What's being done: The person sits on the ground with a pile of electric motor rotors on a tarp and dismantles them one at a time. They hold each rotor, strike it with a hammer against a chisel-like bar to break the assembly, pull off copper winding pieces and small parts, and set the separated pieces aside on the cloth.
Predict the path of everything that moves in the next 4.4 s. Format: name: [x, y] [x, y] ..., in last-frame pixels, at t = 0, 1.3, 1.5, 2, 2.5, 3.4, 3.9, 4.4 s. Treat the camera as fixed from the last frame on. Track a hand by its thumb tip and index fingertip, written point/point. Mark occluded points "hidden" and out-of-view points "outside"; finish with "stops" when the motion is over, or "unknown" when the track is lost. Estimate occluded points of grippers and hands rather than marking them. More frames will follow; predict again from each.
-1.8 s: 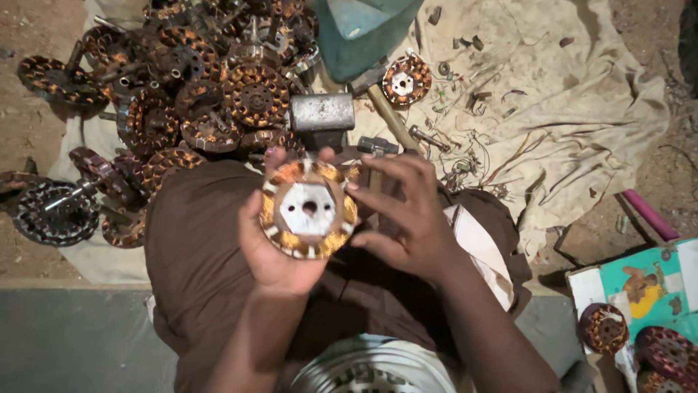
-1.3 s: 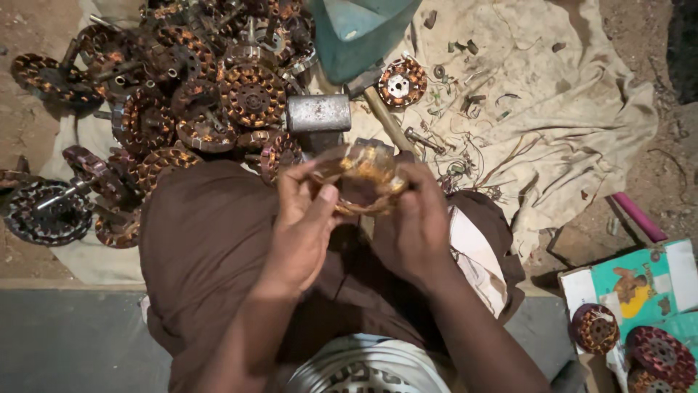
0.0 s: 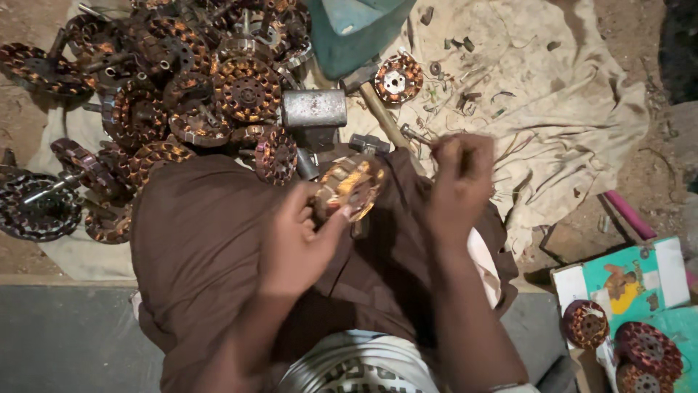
bright copper-wound rotor with silver centre: [349, 188] [332, 196] [343, 210] [341, 211] [374, 262] [349, 252] [348, 256] [344, 270]
left hand: [345, 212]/[333, 199] [313, 213]/[305, 203] [314, 191]/[318, 195] [351, 215]/[327, 189] [361, 261]/[373, 217] [315, 226]/[362, 202] [301, 231]/[355, 214] [334, 257]/[358, 219]
right hand: [433, 147]/[438, 145] [405, 162]/[421, 120] [350, 194]/[347, 162] [365, 183]/[371, 177] [530, 105]/[572, 84] [468, 155]/[474, 157] [356, 242]/[358, 222] [551, 144]/[555, 132]

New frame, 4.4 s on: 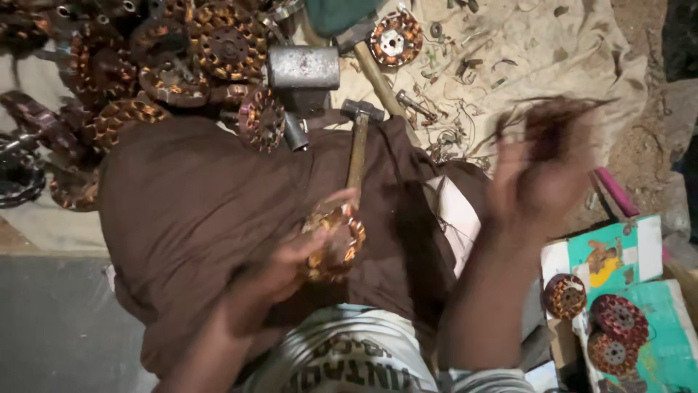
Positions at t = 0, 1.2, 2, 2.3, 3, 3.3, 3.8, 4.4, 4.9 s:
bright copper-wound rotor with silver centre: [335, 242] [338, 250] [349, 203] [337, 217] [330, 238] [337, 232] [328, 243] [331, 248] [340, 220]
left hand: [325, 229]/[350, 189] [341, 272]/[358, 210] [308, 189]/[349, 161] [310, 217]/[338, 173] [295, 207]/[343, 174] [327, 239]/[339, 176] [274, 201]/[357, 203] [320, 198]/[356, 206] [326, 194]/[354, 181]
right hand: [563, 112]/[568, 99] [533, 87]/[589, 61] [366, 203]/[376, 162] [362, 202]/[366, 183] [359, 237]/[360, 206] [378, 204]/[378, 198] [365, 236]/[371, 199] [342, 221]/[345, 212] [389, 160]/[380, 165]

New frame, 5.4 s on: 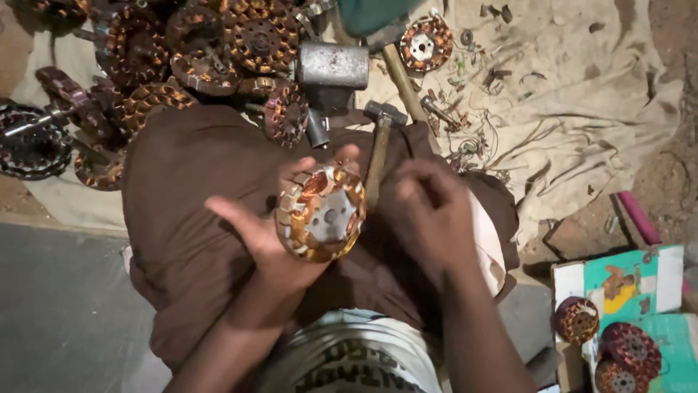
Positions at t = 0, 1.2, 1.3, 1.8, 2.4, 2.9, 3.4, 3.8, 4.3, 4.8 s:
bright copper-wound rotor with silver centre: [321, 213] [327, 197] [329, 173] [361, 156] [354, 175] [428, 18] stops
dark copper-wound rotor with bearing: [285, 114] [285, 114] [285, 114] [285, 114] [285, 114] [285, 114] [286, 100] [282, 98] [304, 65] [324, 68]
short steel pipe sleeve: [316, 130] [316, 130] [316, 130] [316, 130] [316, 130] [316, 130] [316, 130] [335, 129] [355, 116] hidden
left hand: [211, 205]/[307, 170] [243, 212]/[290, 143] [255, 187]/[282, 107] [341, 153]/[338, 80] [290, 153]/[301, 111] [304, 97]/[275, 66] [300, 104]/[287, 104] [307, 101]/[299, 95] [303, 79]/[297, 63] [327, 129]/[332, 101]
right hand: [404, 193]/[413, 171] [368, 195]/[385, 180] [362, 176]/[379, 162] [449, 78]/[446, 81] [382, 182]/[378, 170] [437, 139]/[422, 130] [347, 137]/[354, 121] [346, 142]/[359, 127] [388, 143]/[380, 133] [341, 126]/[339, 107]

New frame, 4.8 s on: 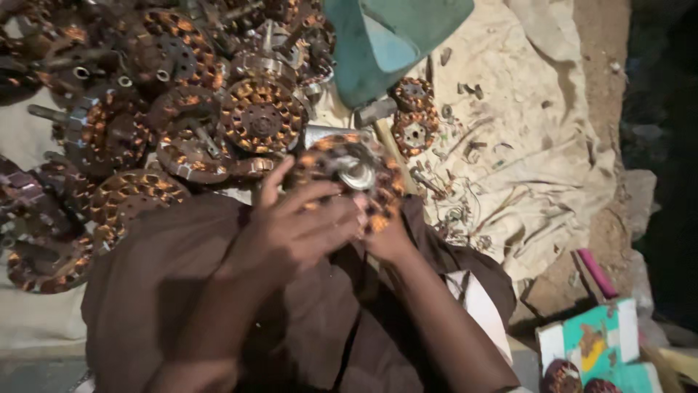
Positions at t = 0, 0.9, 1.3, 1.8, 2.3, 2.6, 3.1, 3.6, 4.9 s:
dark copper-wound rotor with bearing: [349, 183] [352, 125] [351, 129] [350, 128] [353, 128] [353, 131] [345, 140] [348, 130] [345, 132]
small wooden-handled hammer: [380, 207] [380, 207] [380, 207] [380, 207] [392, 221] [444, 248] [516, 151] hidden hidden
left hand: [342, 235]/[351, 210] [333, 106]/[329, 87] [333, 107]/[326, 84] [334, 101]/[329, 83] [335, 98]/[337, 72] [335, 97]/[324, 106] [321, 105]/[307, 110] [331, 85]/[318, 96] [323, 83]/[309, 96]
right hand: [340, 211]/[336, 189] [346, 205]/[349, 191] [351, 212]/[360, 202] [485, 145]/[491, 122] [377, 213]/[386, 207] [445, 246]/[426, 231] [460, 164]/[469, 115] outside outside

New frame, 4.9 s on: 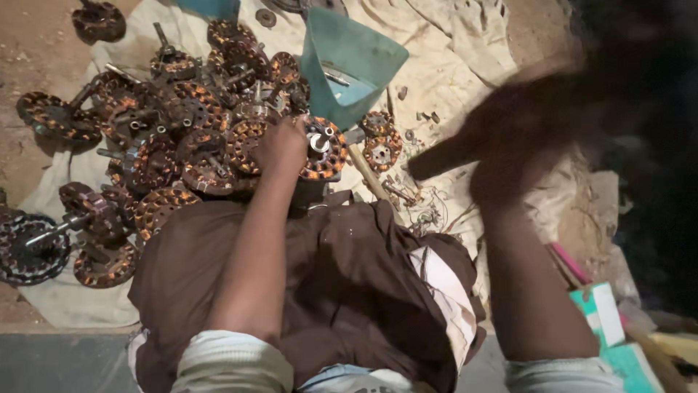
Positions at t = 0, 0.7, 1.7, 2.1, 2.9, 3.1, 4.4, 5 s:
small wooden-handled hammer: [523, 120] [376, 154] hidden [464, 202] hidden [373, 162] [381, 151] [407, 164]
left hand: [301, 117]/[293, 129] [306, 110]/[291, 111] [305, 117]/[295, 130] [308, 114]/[300, 128] [303, 119]/[300, 126] [304, 93]/[287, 99] [292, 114]/[285, 127] [293, 118]/[286, 130]
right hand: [458, 117]/[462, 89] [365, 126]/[370, 120] [556, 103]/[532, 73] [573, 124]/[554, 115] [569, 120]/[530, 102] [355, 156]/[364, 119] [366, 168]/[370, 133] [385, 165]/[391, 149]

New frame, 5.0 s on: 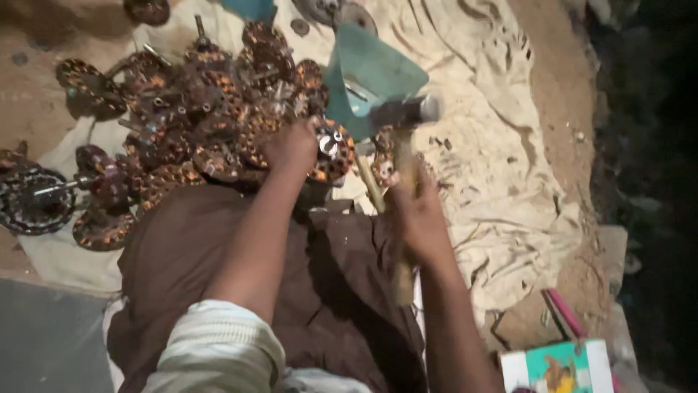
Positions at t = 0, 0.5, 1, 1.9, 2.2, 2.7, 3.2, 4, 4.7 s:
dark copper-wound rotor with bearing: [326, 151] [324, 152] [326, 152] [327, 152] [327, 153] [326, 153] [318, 159] [316, 251] [316, 256]
small wooden-handled hammer: [406, 164] [381, 182] [400, 159] [425, 145] [375, 166] [389, 170] [368, 236] [352, 226] [352, 226]
left hand: [311, 119]/[303, 131] [312, 124]/[301, 130] [313, 126]/[304, 130] [311, 121]/[302, 135] [311, 124]/[303, 139] [311, 123]/[302, 135] [310, 129]/[297, 138] [299, 234]/[305, 232] [303, 259]/[299, 255]
right hand: [390, 173]/[398, 160] [368, 186]/[373, 165] [392, 179]/[419, 148] [422, 177]/[436, 139] [363, 188]/[380, 154] [375, 189]/[397, 155] [351, 249]/[381, 220] [354, 256]/[342, 241] [318, 276]/[324, 262]

